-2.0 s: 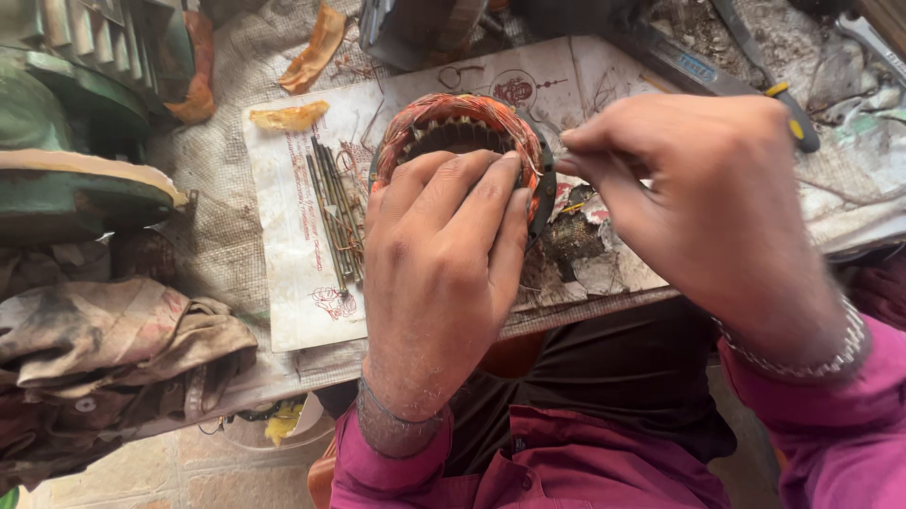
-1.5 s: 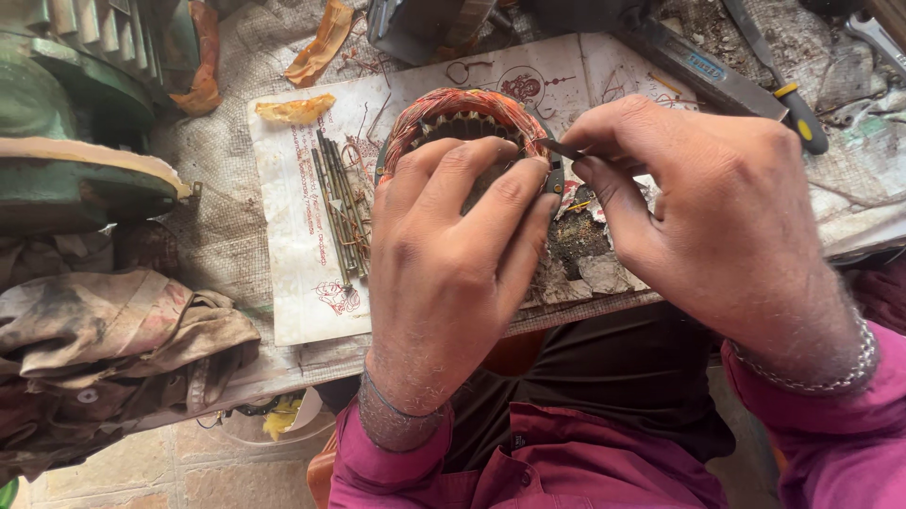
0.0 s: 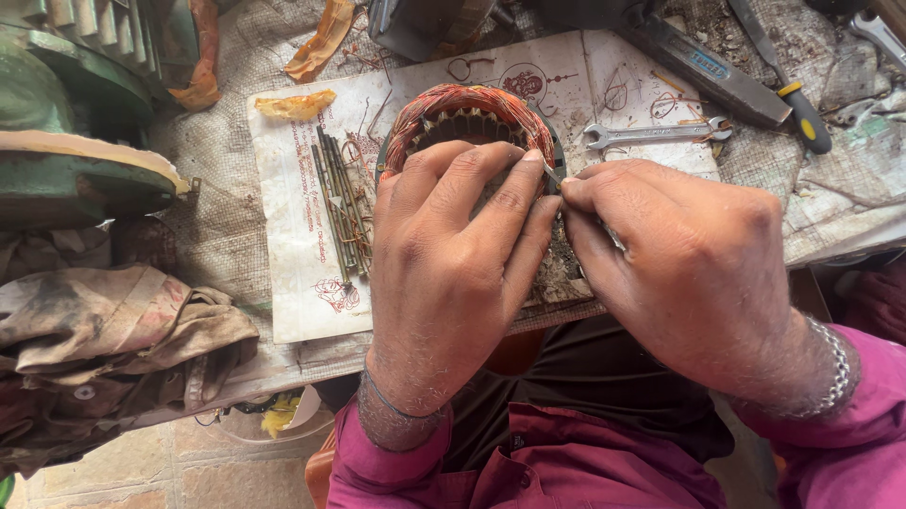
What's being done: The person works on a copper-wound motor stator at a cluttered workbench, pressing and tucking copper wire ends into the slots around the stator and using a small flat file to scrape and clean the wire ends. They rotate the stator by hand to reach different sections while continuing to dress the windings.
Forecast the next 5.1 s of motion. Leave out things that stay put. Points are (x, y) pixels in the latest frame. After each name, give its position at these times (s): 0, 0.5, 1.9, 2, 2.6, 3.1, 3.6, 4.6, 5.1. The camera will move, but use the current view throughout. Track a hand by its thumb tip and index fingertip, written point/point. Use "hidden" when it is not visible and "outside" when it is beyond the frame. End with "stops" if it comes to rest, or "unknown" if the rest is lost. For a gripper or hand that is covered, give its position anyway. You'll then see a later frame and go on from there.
copper-wound motor stator: (470, 158) (467, 157) (453, 162) (452, 162) (447, 164) (450, 164) (449, 164) (455, 163) (462, 161)
small flat metal file: (556, 181) (554, 177) (554, 185) (567, 192) (567, 113) (554, 114) (575, 98) (562, 90) (576, 93)
left hand: (550, 206)/(533, 154) (548, 211)/(533, 147) (540, 220)/(517, 141) (540, 224)/(522, 132) (532, 222)/(509, 134) (535, 221)/(513, 136) (539, 222)/(513, 137) (542, 217)/(530, 130) (544, 218)/(546, 148)
right hand: (572, 215)/(578, 193) (558, 212)/(569, 188) (544, 226)/(560, 190) (567, 225)/(579, 191) (565, 178)/(555, 148) (561, 171)/(566, 150) (572, 157)/(578, 140) (552, 142)/(553, 117) (588, 141)/(573, 115)

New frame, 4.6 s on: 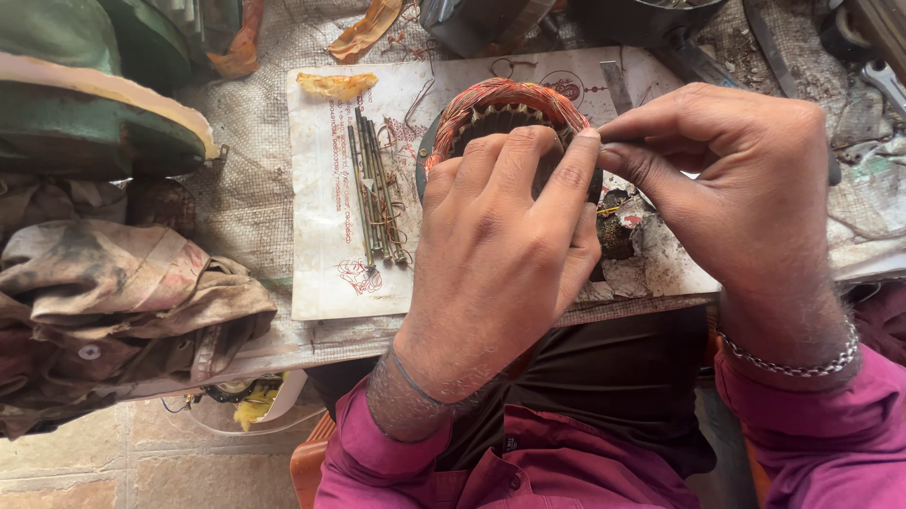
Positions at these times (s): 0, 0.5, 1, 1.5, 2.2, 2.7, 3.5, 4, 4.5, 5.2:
copper-wound motor stator: (507, 153) (514, 152) (519, 151) (518, 150) (525, 151) (520, 142) (520, 143) (518, 146) (522, 146) (513, 148)
small flat metal file: (619, 93) (632, 98) (630, 155) (618, 162) (610, 167) (594, 146) (593, 149) (597, 150) (598, 149) (632, 95)
left hand: (584, 214)/(587, 128) (586, 215)/(600, 146) (585, 210)/(585, 141) (583, 213)/(601, 132) (582, 216)/(590, 136) (583, 206)/(580, 138) (585, 210)/(581, 161) (585, 206)/(583, 159) (587, 212)/(586, 160) (584, 212)/(579, 160)
right hand: (601, 142)/(606, 119) (636, 145)/(626, 119) (645, 177)/(642, 138) (627, 182)/(627, 147) (628, 189)/(624, 160) (599, 170)/(608, 144) (605, 179)/(611, 153) (604, 174)/(607, 147) (612, 172)/(605, 146) (628, 149)/(608, 121)

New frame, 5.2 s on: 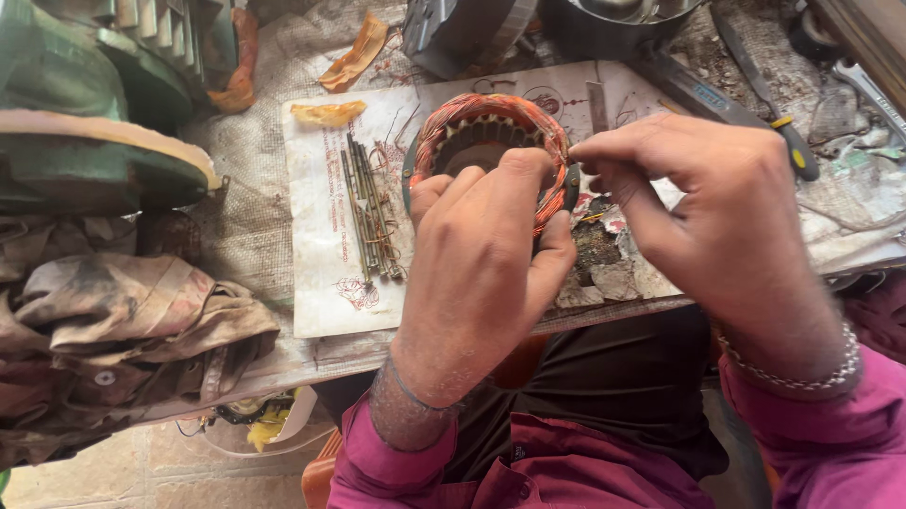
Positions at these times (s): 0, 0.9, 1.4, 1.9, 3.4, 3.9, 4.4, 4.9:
small flat metal file: (597, 110) (582, 101) (582, 104) (570, 99) hidden hidden (541, 110) (557, 113)
left hand: (563, 221)/(553, 173) (558, 221)/(542, 175) (561, 221)/(545, 165) (559, 218)/(543, 163) (557, 219)/(540, 173) (560, 219)/(538, 192) (563, 220)/(535, 215) (561, 226)/(537, 214)
right hand: (599, 160)/(578, 136) (571, 158)/(562, 127) (572, 168)/(572, 137) (573, 163)/(560, 138) (617, 169)/(574, 142) (621, 170)/(576, 144) (575, 183)/(574, 134) (598, 171)/(578, 142)

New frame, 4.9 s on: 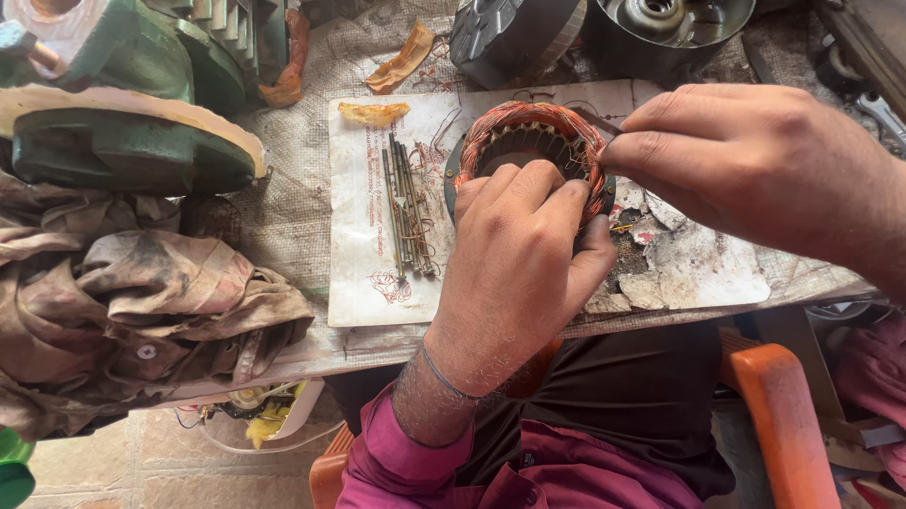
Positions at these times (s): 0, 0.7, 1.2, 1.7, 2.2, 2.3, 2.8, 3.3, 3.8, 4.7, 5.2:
small flat metal file: (602, 124) (587, 123) (705, 74) (644, 146) (643, 152) (657, 138) (632, 155) (610, 170) (605, 167) (590, 167) (586, 174)
left hand: (601, 230)/(579, 217) (604, 223)/(580, 211) (604, 227)/(584, 217) (601, 221)/(584, 209) (605, 225)/(587, 201) (608, 225)/(591, 194) (613, 223)/(626, 172) (611, 229)/(624, 196) (609, 223)/(605, 189) (606, 223)/(597, 207) (607, 225)/(599, 201)
right hand: (637, 182)/(620, 153) (618, 209)/(610, 150) (684, 145)/(692, 128) (626, 198)/(620, 164) (620, 190)/(620, 167) (629, 184)/(630, 156) (642, 187)/(641, 140) (647, 191)/(621, 152) (660, 184)/(614, 147) (661, 184)/(608, 147) (650, 175)/(605, 148)

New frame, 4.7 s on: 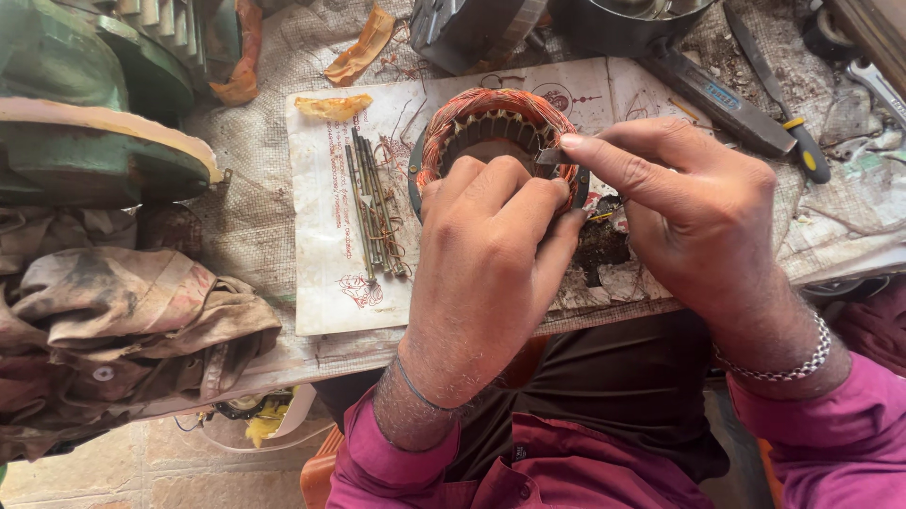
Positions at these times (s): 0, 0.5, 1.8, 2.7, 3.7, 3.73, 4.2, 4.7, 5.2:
small flat metal file: (558, 157) (554, 164) (571, 165) (581, 174) (572, 175) (572, 176) (578, 180) (572, 174) (600, 142)
left hand: (576, 217)/(564, 200) (577, 219)/(566, 195) (580, 223)/(569, 192) (580, 224)/(546, 200) (581, 221)/(547, 192) (580, 222)/(546, 194) (581, 222)/(545, 189) (584, 225)/(544, 188) (578, 227)/(541, 175)
right hand: (635, 172)/(574, 135) (623, 162)/(571, 136) (627, 190)/(584, 155) (603, 198)/(592, 160) (608, 211)/(589, 169) (607, 209)/(590, 169) (606, 209)/(586, 172) (606, 216)/(591, 176) (610, 173)/(601, 156)

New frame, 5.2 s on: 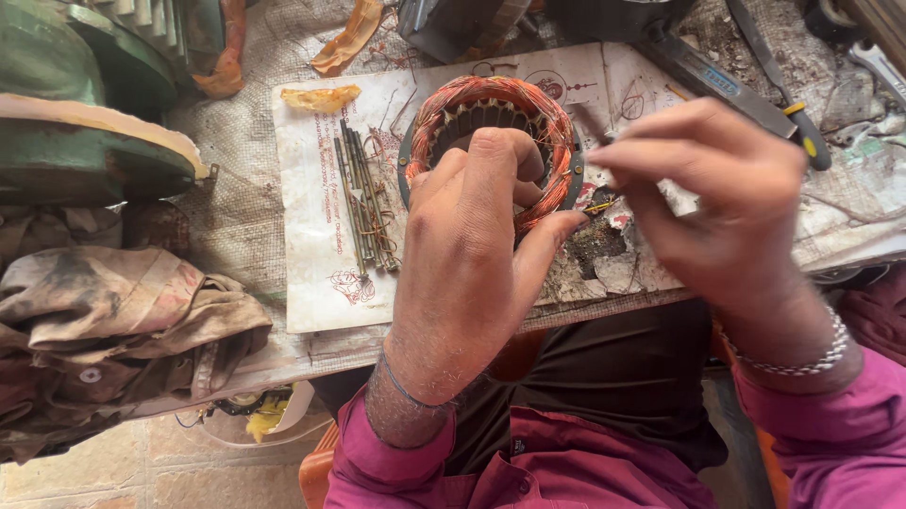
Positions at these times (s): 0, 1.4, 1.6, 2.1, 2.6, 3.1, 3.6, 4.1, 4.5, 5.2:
small flat metal file: (595, 130) (568, 139) (560, 155) (658, 97) (614, 155) (566, 178) (549, 186) (543, 192) (546, 183) (550, 179)
left hand: (572, 218)/(533, 165) (562, 228)/(546, 151) (560, 230)/(544, 153) (556, 234)/(559, 180) (552, 229)/(554, 204) (555, 235)/(546, 195) (544, 241)/(500, 191) (532, 234)/(518, 219) (533, 235)/(515, 227) (535, 237)/(514, 233)
right hand: (605, 162)/(595, 145) (571, 188)/(578, 164) (574, 209)/(577, 185) (660, 146)/(663, 126) (639, 171)/(633, 129) (596, 197)/(583, 161) (580, 201)/(566, 169) (574, 207)/(559, 176) (575, 202)/(564, 172) (573, 199)/(565, 167)

